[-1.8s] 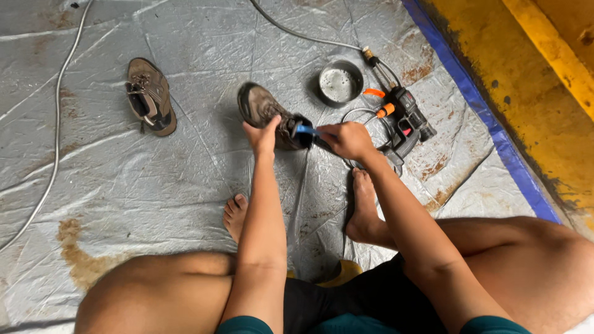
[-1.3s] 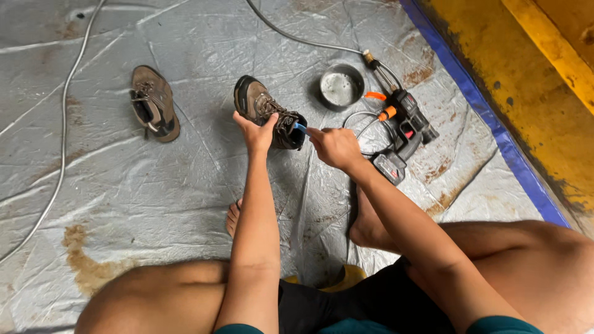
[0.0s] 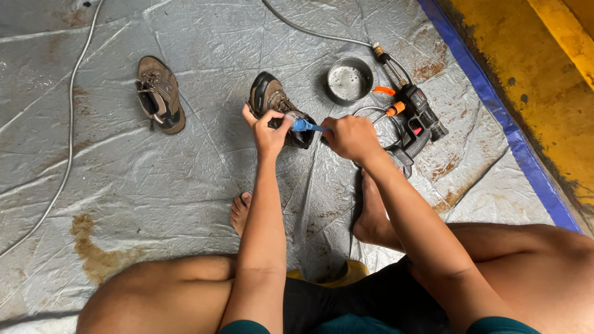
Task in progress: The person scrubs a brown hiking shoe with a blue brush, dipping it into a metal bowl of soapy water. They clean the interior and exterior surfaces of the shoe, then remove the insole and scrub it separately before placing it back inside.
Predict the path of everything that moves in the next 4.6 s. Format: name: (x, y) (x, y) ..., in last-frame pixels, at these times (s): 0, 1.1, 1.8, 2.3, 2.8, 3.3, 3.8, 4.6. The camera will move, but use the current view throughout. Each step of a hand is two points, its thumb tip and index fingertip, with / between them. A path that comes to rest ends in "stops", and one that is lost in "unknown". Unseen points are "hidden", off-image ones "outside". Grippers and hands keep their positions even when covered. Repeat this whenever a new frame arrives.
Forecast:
brown hiking shoe: (278, 106) (285, 106) (293, 98) (287, 92) (258, 116) (268, 110) (277, 99) (262, 109)
blue long-handled brush: (313, 127) (311, 134) (317, 124) (313, 123) (347, 93) (351, 91) (336, 104) (324, 109)
left hand: (289, 119)/(282, 116) (291, 118)/(286, 115) (298, 120)/(296, 117) (292, 112)/(289, 110) (260, 123)/(254, 122) (273, 122)/(266, 120) (283, 118)/(281, 118) (266, 115)/(261, 113)
right hand: (326, 134)/(326, 130) (319, 147)/(323, 151) (320, 128)/(320, 128) (314, 128)/(317, 124) (356, 106)/(361, 106) (360, 98)/(359, 98) (348, 119)/(350, 116) (342, 121)/(341, 114)

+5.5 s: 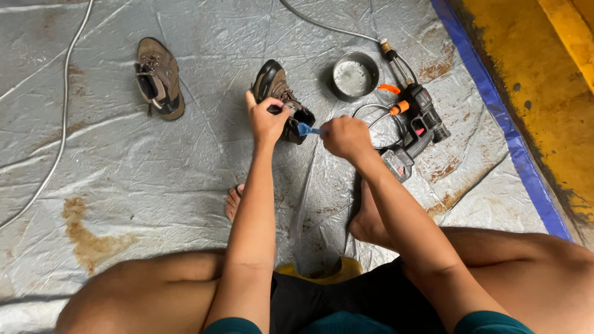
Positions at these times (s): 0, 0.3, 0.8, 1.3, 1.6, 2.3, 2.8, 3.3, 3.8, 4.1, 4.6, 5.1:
brown hiking shoe: (280, 97) (280, 99) (278, 104) (280, 107) (271, 107) (275, 109) (274, 109) (285, 107) (293, 108) (292, 107) (296, 106) (289, 104)
blue long-handled brush: (313, 131) (306, 133) (306, 137) (304, 143) (309, 146) (297, 144) (297, 150) (307, 140) (311, 139) (318, 137) (319, 140) (324, 126)
left hand: (284, 112)/(280, 109) (282, 110)/(278, 108) (278, 119)/(273, 117) (280, 121)/(275, 119) (270, 122)/(265, 119) (275, 122)/(269, 120) (275, 122)/(269, 119) (288, 121)/(281, 119) (293, 121)/(287, 120) stops
right hand: (324, 138)/(323, 138) (310, 145)/(318, 148) (319, 146)/(318, 144) (318, 150)/(315, 146) (334, 153)/(330, 148) (313, 159)/(308, 150) (316, 163)/(310, 159) (321, 143)/(319, 145) (324, 144)/(325, 149) (336, 133)/(336, 140) (335, 136)/(341, 142) (346, 142)/(347, 139)

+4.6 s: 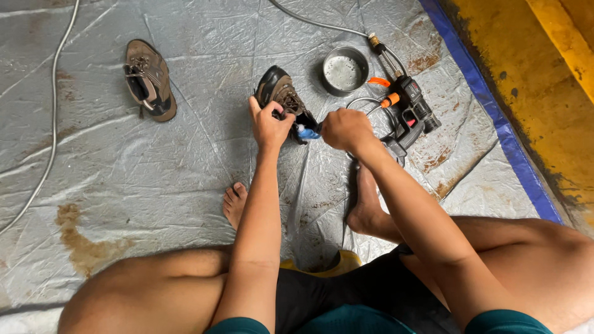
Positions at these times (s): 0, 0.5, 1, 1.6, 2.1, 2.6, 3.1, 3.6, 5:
brown hiking shoe: (286, 101) (279, 99) (276, 97) (258, 101) (254, 111) (250, 108) (252, 107) (252, 109) (253, 112)
blue long-handled brush: (311, 135) (315, 120) (308, 110) (311, 111) (293, 113) (271, 118) (278, 120) stops
left hand: (288, 116)/(280, 116) (286, 113)/(277, 114) (283, 110)/(274, 112) (261, 105)/(256, 110) (244, 108)/(241, 114) (249, 110)/(246, 109) (250, 108)/(255, 101) (248, 115)/(254, 111) (251, 109)/(248, 106)
right hand: (326, 129)/(332, 136) (337, 135)/(338, 133) (330, 128)/(325, 125) (327, 122)/(324, 113) (310, 123)/(308, 116) (278, 123)/(277, 129) (285, 127)/(282, 134) (293, 123)/(289, 130) (290, 126)/(290, 133)

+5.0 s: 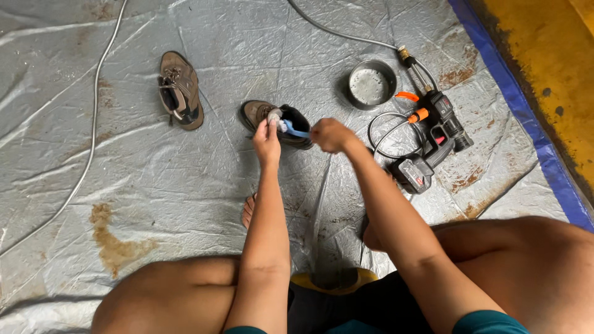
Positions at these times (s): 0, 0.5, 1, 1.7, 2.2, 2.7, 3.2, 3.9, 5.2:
blue long-handled brush: (297, 133) (298, 133) (298, 133) (292, 130) (295, 136) (298, 132) (308, 136) (298, 133) (337, 153)
left hand: (274, 119)/(272, 115) (272, 120)/(270, 115) (270, 120)/(268, 114) (268, 125)/(267, 116) (282, 120)/(277, 115) (284, 122)/(282, 118) (277, 122)/(276, 115) (275, 127)/(272, 121) (317, 137)/(286, 125)
right hand: (312, 138)/(312, 144) (317, 134)/(314, 141) (313, 133)/(314, 139) (304, 130)/(305, 136) (300, 140)/(303, 144) (303, 138)/(305, 148) (312, 141)/(315, 152) (306, 139)/(313, 140) (336, 149)/(341, 150)

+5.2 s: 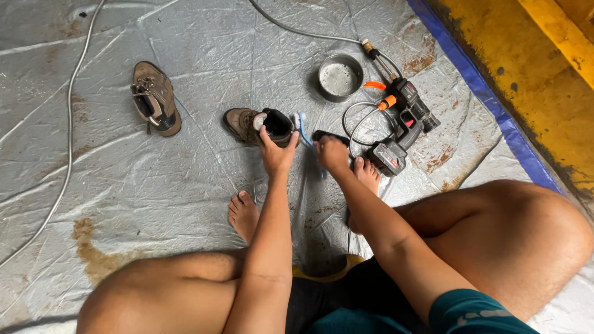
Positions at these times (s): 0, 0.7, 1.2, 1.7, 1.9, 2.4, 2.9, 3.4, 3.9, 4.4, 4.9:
brown hiking shoe: (260, 126) (269, 107) (276, 95) (276, 98) (275, 102) (283, 112) (286, 114) stops
dark oblong scrub brush: (330, 137) (329, 106) (333, 84) (327, 71) (303, 95) (301, 125) (300, 136) (299, 134) (299, 130) (301, 134) (299, 135)
left hand: (295, 134)/(264, 126) (294, 125)/(269, 108) (294, 122)/(267, 97) (285, 132)/(267, 107) (282, 140)/(270, 108) (286, 150)/(280, 123) (291, 154)/(285, 123) (289, 154)/(283, 125) (299, 152)/(280, 123) stops
right hand: (315, 145)/(320, 145) (323, 117)/(337, 105) (332, 97)/(340, 84) (322, 82)/(331, 73) (308, 104)/(306, 92) (307, 130)/(305, 120) (301, 141)/(297, 132) (305, 141)/(300, 133) (307, 134)/(304, 125) (308, 133)/(304, 129) (305, 139)/(302, 132)

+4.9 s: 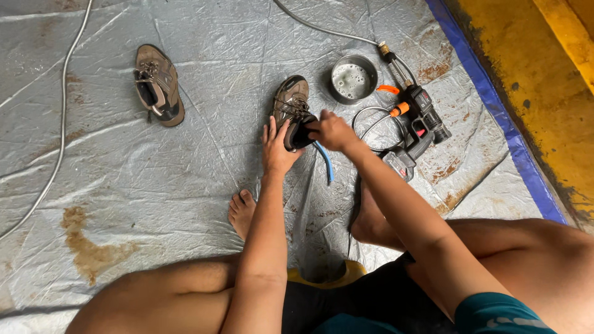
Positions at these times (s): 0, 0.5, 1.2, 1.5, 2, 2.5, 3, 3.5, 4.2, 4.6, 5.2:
dark oblong scrub brush: (305, 133) (302, 135) (306, 135) (302, 136) (303, 132) (318, 121) (298, 137) (292, 140) (290, 133) (296, 136) (312, 139)
left hand: (303, 152)/(288, 119) (303, 151)/(288, 120) (303, 151)/(286, 120) (302, 151)/(286, 119) (301, 148)/(283, 118) (299, 146)/(279, 119) (300, 147)/(281, 119) (299, 147)/(281, 119) (304, 147)/(280, 128) (286, 137)/(286, 137) (294, 131)/(301, 142)
right hand: (310, 137)/(307, 129) (304, 137)/(303, 133) (312, 132)/(310, 129) (302, 136)/(298, 129) (311, 140)/(306, 130) (330, 132)/(321, 113) (312, 135)/(299, 128) (302, 146)/(291, 130) (302, 133)/(289, 120) (292, 127)/(303, 124) (305, 145)/(307, 130)

